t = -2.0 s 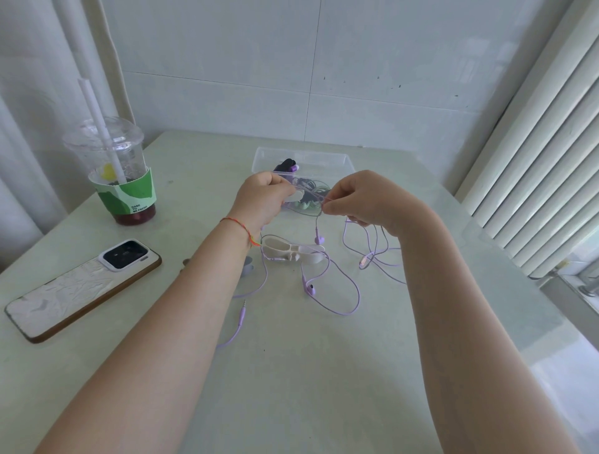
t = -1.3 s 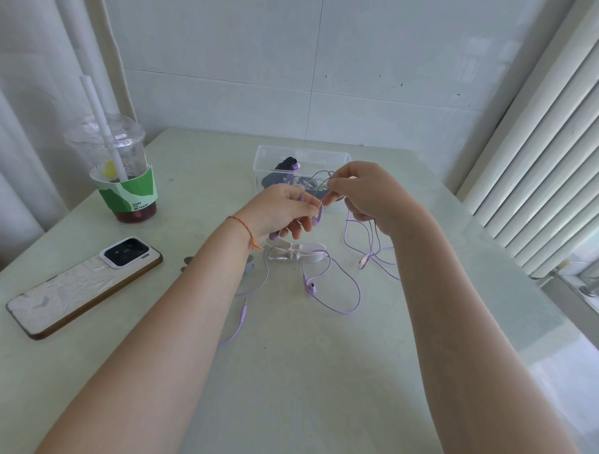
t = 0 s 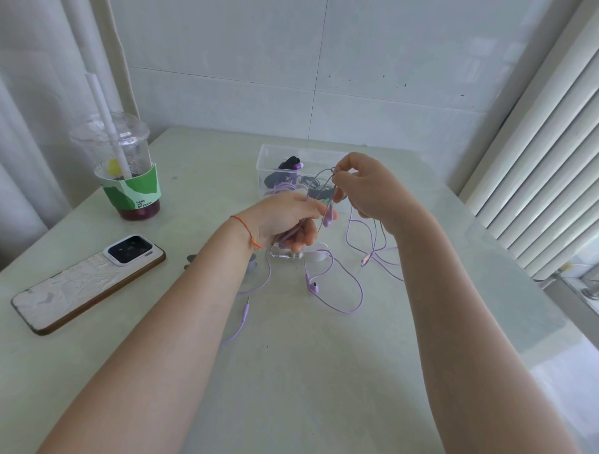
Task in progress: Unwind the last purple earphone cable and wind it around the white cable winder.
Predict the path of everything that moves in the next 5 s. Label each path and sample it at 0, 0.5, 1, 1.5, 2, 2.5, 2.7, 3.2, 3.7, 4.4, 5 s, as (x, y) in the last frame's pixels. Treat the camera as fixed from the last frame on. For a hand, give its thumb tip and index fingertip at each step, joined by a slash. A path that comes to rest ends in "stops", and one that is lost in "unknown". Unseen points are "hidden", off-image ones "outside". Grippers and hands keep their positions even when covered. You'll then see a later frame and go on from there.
left hand: (320, 213)/(330, 224) (322, 213)/(328, 211) (322, 211)/(312, 211) (320, 196)/(324, 210) (318, 198)/(303, 208) (310, 191)/(308, 195) (315, 192)/(312, 196) (299, 180)/(303, 188) (318, 188)/(319, 202) (328, 189)/(328, 204) (328, 192)/(330, 196)
right hand: (338, 176)/(336, 180) (346, 177)/(342, 180) (344, 176)/(339, 178) (350, 177)/(347, 179) (326, 199)/(323, 200) (326, 187)/(326, 192) (326, 190)/(328, 188) (320, 192)/(321, 199) (335, 175)/(341, 184) (325, 180)/(336, 191) (321, 179)/(326, 191)

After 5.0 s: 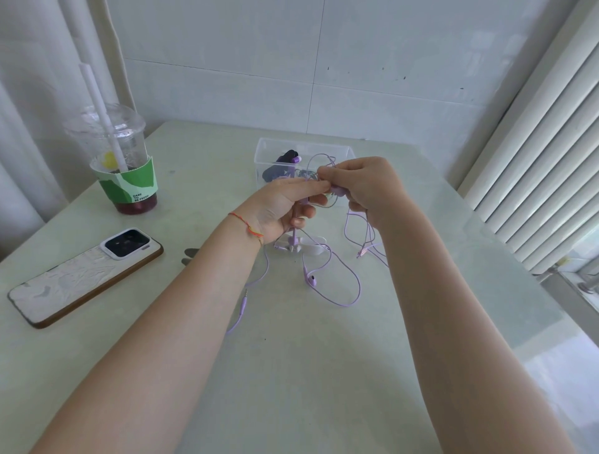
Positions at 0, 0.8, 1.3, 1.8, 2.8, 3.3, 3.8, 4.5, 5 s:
left hand: (326, 185)/(328, 189) (306, 186)/(306, 194) (320, 201)/(315, 206) (297, 166)/(306, 171) (302, 183)/(300, 188) (300, 168)/(300, 174) (289, 179)/(287, 187) (309, 192)/(312, 201) (302, 211)/(298, 220)
right hand: (320, 172)/(324, 184) (335, 190)/(337, 194) (341, 184)/(336, 193) (329, 196)/(330, 204) (328, 199)/(326, 208) (343, 182)/(335, 191) (351, 167)/(339, 175) (358, 144)/(343, 147) (347, 162)/(336, 169)

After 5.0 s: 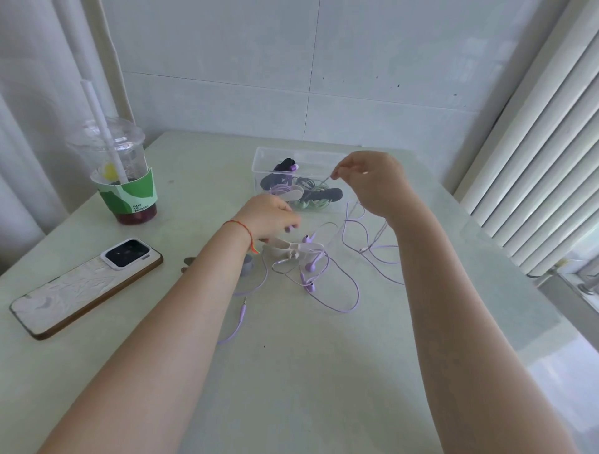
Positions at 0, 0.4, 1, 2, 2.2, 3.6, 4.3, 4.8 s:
purple wired earphones: (347, 221) (346, 229) (346, 214) (344, 219) (343, 225) (348, 203) (345, 216) (344, 220)
left hand: (299, 218)/(296, 227) (305, 167)/(318, 172) (283, 159)/(282, 171) (320, 190)/(326, 199) (322, 192)/(323, 201) (304, 188)/(308, 199) (304, 192)/(295, 204) (312, 166)/(323, 192)
right hand: (342, 170)/(331, 176) (316, 196)/(310, 202) (329, 182)/(326, 198) (339, 183)/(310, 172) (322, 197)/(315, 201) (365, 156)/(361, 165) (341, 166)/(336, 172) (312, 187)/(315, 196)

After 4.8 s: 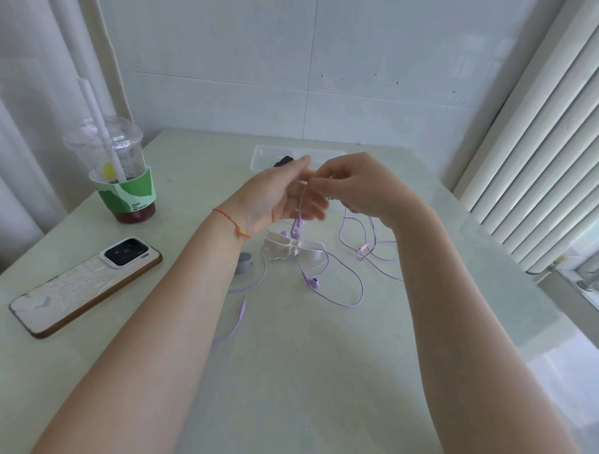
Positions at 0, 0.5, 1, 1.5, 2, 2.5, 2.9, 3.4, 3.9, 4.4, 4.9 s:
purple wired earphones: (343, 217) (339, 192) (342, 225) (345, 200) (336, 224) (335, 216) (297, 186) (287, 188) (295, 184) (299, 208) (305, 185)
left hand: (311, 163)/(322, 190) (255, 171)/(262, 176) (295, 165)/(309, 176) (298, 189)/(292, 203) (305, 183)/(304, 201) (315, 185)/(328, 197) (289, 162)/(304, 148) (286, 163)/(299, 149) (293, 160)/(305, 150) (303, 193)/(312, 198) (298, 156)/(316, 153)
right hand: (311, 185)/(314, 194) (345, 186)/(340, 192) (322, 200)/(314, 215) (359, 183)/(354, 188) (317, 194)/(304, 188) (335, 172)/(325, 177) (304, 204)/(295, 214) (320, 201)/(305, 210) (300, 210)/(291, 221) (315, 180)/(317, 189) (323, 184)/(315, 196)

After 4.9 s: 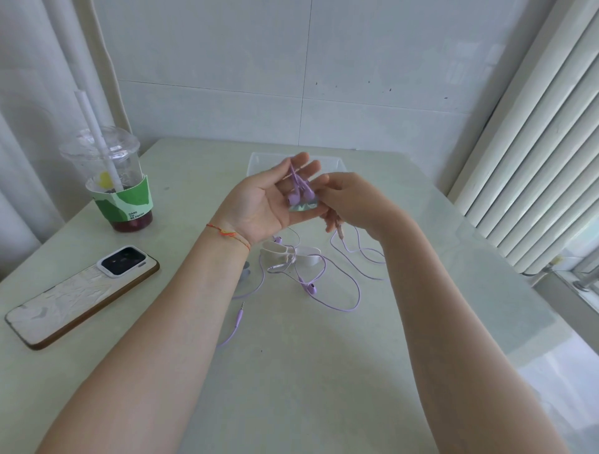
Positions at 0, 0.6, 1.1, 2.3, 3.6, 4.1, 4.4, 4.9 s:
purple wired earphones: (300, 192) (295, 192) (303, 215) (292, 201) (283, 200) (285, 208) (300, 220) (281, 187)
left hand: (294, 164)/(310, 161) (294, 169)/(308, 167) (318, 187)/(327, 207) (292, 178)/(297, 180) (285, 169)/(297, 169) (288, 184)/(297, 189) (308, 190)/(312, 205) (268, 167)/(277, 160)
right hand: (318, 191)/(310, 203) (300, 220)/(306, 230) (315, 187)/(320, 194) (362, 204)/(361, 204) (304, 223)/(293, 235) (321, 191)/(313, 201) (326, 175)/(320, 182) (317, 187)/(322, 187)

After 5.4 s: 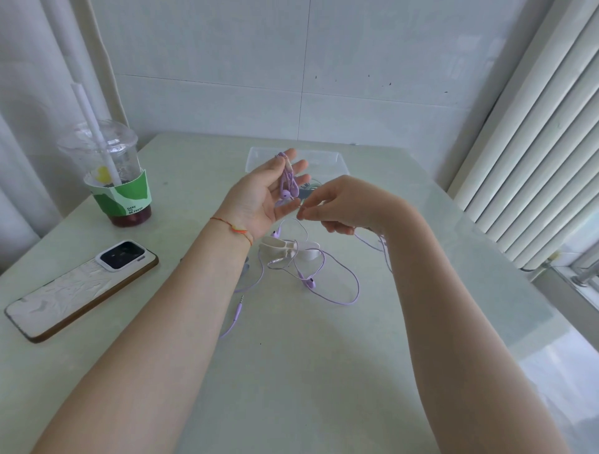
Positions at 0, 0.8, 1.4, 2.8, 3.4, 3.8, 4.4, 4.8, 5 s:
purple wired earphones: (288, 183) (294, 197) (281, 212) (291, 237) (285, 213) (290, 230) (300, 239) (272, 209) (270, 207)
left hand: (282, 157)/(296, 152) (301, 176)/(312, 185) (277, 192)/(291, 185) (292, 212)/(289, 238) (277, 196)/(290, 184) (301, 213)/(307, 221) (304, 220)/(300, 243) (262, 195)/(278, 188) (264, 193)/(281, 182)
right hand: (302, 214)/(302, 218) (312, 177)/(306, 185) (301, 241)/(288, 247) (311, 223)/(307, 226) (296, 245)/(289, 243) (301, 231)/(297, 231) (339, 206)/(342, 216) (321, 227)/(312, 230) (289, 240)/(286, 251)

